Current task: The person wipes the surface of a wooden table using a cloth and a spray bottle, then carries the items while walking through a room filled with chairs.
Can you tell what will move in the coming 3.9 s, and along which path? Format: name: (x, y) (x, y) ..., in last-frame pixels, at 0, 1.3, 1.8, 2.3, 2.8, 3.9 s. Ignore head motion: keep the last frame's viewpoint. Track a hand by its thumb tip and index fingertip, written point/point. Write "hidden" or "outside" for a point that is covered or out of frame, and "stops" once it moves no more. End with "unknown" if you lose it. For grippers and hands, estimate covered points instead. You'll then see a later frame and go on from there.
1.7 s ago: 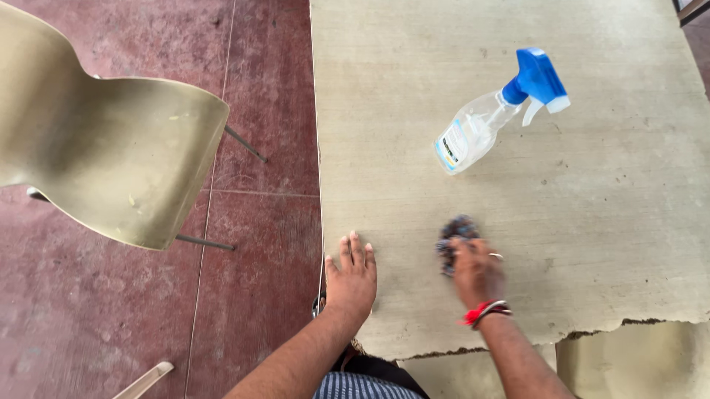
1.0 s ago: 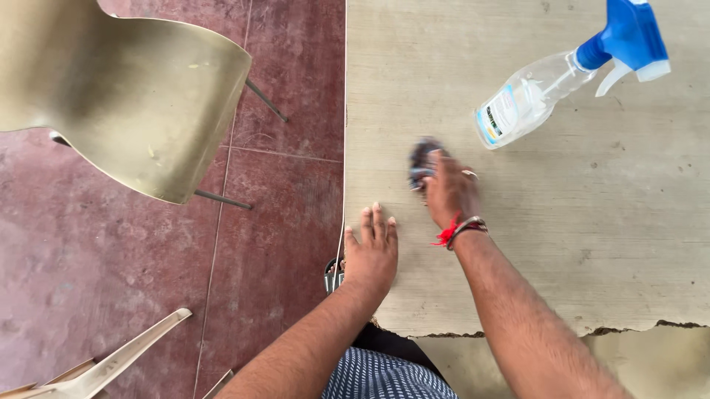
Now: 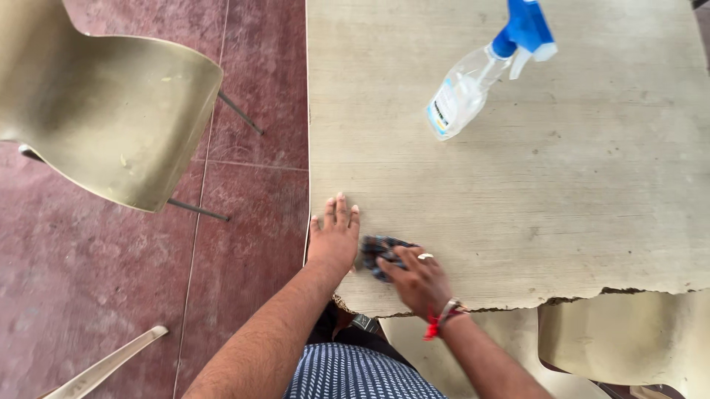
dark checkered cloth: (384, 256) (535, 266) (485, 272) (500, 274) (567, 283) (574, 244)
left hand: (349, 270)/(354, 205) (403, 318)/(390, 246) (402, 310)/(389, 238) (399, 307)/(388, 236) (407, 309)/(395, 238) (415, 307)/(403, 238)
right hand: (398, 276)/(384, 261) (535, 285)/(531, 264) (492, 292)/(491, 272) (504, 295)/(498, 280) (574, 302)/(565, 289) (566, 267)/(569, 247)

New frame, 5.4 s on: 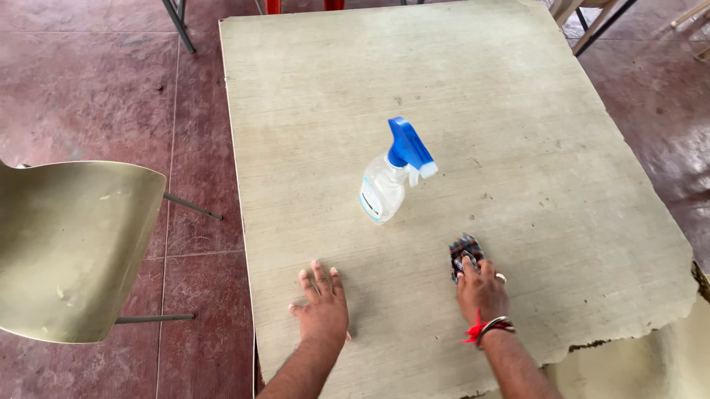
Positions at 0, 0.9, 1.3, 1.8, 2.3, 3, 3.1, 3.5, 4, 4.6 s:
dark checkered cloth: (466, 255) (486, 248) (416, 234) (444, 304) (470, 362) (577, 343) (612, 337) (602, 323) (616, 319) (489, 336)
left hand: (343, 340)/(331, 269) (342, 338)/(331, 271) (343, 339)/(333, 271) (344, 343)/(329, 271) (341, 363)/(339, 295) outside/(428, 334) outside/(427, 336) outside/(429, 336) outside/(428, 334) outside/(429, 331)
right hand: (458, 276)/(463, 260) (476, 266)/(482, 252) (415, 255)/(414, 240) (448, 325)/(447, 309) (477, 395)/(470, 370) (583, 365)/(578, 347) (605, 355)/(606, 339) (600, 338)/(596, 321) (604, 331)/(607, 316) (495, 360)/(490, 338)

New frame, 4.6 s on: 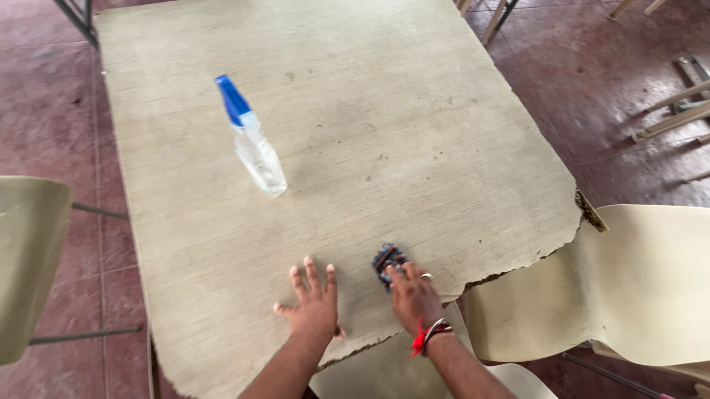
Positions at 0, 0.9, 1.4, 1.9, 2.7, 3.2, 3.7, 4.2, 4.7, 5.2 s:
dark checkered cloth: (389, 264) (358, 268) (328, 298) (363, 304) (304, 257) (369, 210) (317, 203) (414, 270) (375, 308) (416, 310)
left hand: (344, 338)/(328, 264) (271, 346)/(272, 283) (272, 337)/(259, 271) (271, 324)/(252, 255) (262, 315)/(249, 237) (256, 319)/(250, 240) (255, 316)/(254, 239) (265, 330)/(251, 246) (305, 339)/(271, 276) (346, 357)/(316, 287)
right hand: (395, 284)/(391, 266) (370, 295)/(363, 271) (346, 316)/(336, 298) (381, 323)/(373, 300) (311, 271)/(307, 257) (372, 222)/(375, 215) (322, 219)/(319, 204) (418, 289)/(416, 272) (395, 330)/(379, 313) (438, 328)/(426, 314)

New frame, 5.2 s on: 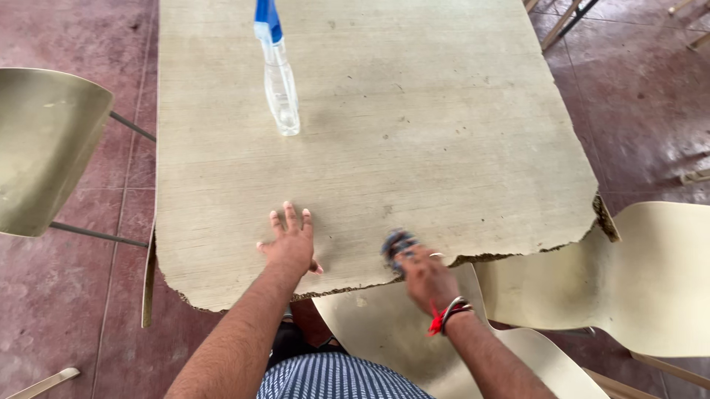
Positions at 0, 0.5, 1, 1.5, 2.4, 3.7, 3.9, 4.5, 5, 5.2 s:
dark checkered cloth: (399, 250) (388, 253) (466, 233) (539, 221) (499, 203) (431, 137) (349, 160) (329, 125) (478, 130) (460, 133)
left hand: (323, 274)/(307, 208) (328, 281)/(310, 215) (330, 283)/(312, 219) (334, 276)/(315, 213) (326, 236)/(317, 180) (328, 219)/(319, 151) (330, 218)/(320, 151) (321, 213)/(321, 153) (310, 208)/(321, 153) (310, 208)/(321, 152)
right hand: (416, 269)/(408, 256) (394, 274)/(394, 257) (453, 251)/(459, 236) (531, 239)/(535, 228) (495, 223)/(501, 208) (427, 149)/(430, 143) (370, 170)/(361, 158) (343, 144)/(336, 131) (467, 146)/(473, 140) (452, 145)/(460, 139)

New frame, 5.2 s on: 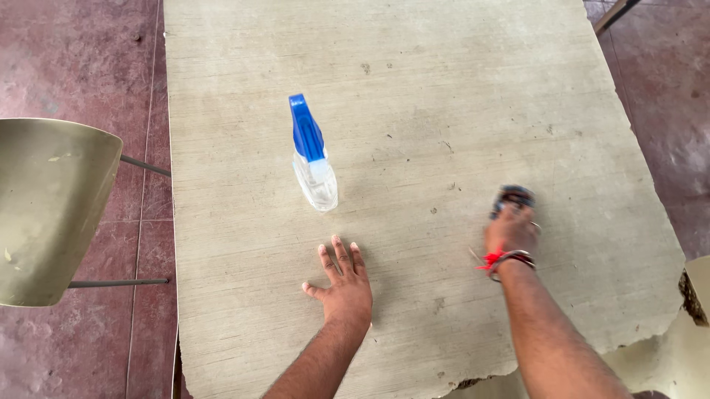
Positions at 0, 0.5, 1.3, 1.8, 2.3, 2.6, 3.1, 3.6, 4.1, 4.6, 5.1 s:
dark checkered cloth: (513, 203) (490, 241) (610, 281) (479, 289) (506, 331) (427, 372) (391, 382) (381, 368) (329, 344) (369, 343) (433, 313)
left hand: (341, 316)/(352, 245) (370, 331)/(355, 247) (366, 334)/(350, 248) (366, 341)/(349, 256) (369, 386)/(347, 319) outside/(350, 359) outside/(330, 367) (378, 398)/(389, 368) (337, 365)/(335, 338) (358, 392)/(366, 333) (320, 355)/(301, 273)
right hand: (504, 218)/(512, 209) (495, 262)/(493, 246) (597, 296)/(604, 281) (487, 316)/(480, 297) (507, 360)/(503, 339) (435, 396)/(432, 378) outside/(403, 374) outside/(433, 381) outside/(431, 388) outside/(376, 364) (401, 357)/(431, 323)

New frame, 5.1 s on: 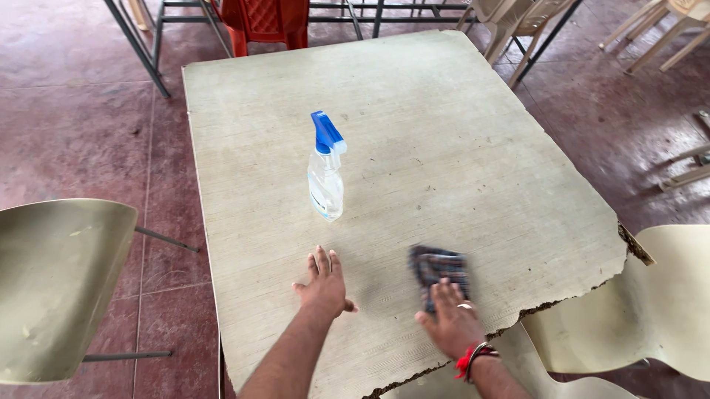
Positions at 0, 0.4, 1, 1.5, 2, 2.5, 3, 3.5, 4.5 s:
dark checkered cloth: (440, 273) (482, 239) (480, 184) (399, 167) (452, 180) (499, 205) (493, 218) (529, 235) (413, 244)
clear spray bottle with blue trigger head: (326, 173) (326, 173) (326, 173) (326, 173) (326, 173) (326, 173) (326, 173) (326, 173) (314, 138)
left hand: (356, 313)/(330, 249) (354, 301)/(331, 238) (351, 294)/(335, 233) (356, 291)/(338, 232) (355, 292)/(336, 231) (353, 295)/(335, 235) (347, 303)/(326, 240) (344, 301)/(324, 238) (336, 156)/(294, 132)
right hand: (421, 312)/(440, 284) (453, 268)/(475, 246) (464, 202)/(473, 192) (404, 180)/(402, 167) (458, 195)/(458, 183) (493, 217)/(499, 213) (492, 225)/(497, 215) (522, 246)/(529, 235) (419, 252)/(411, 244)

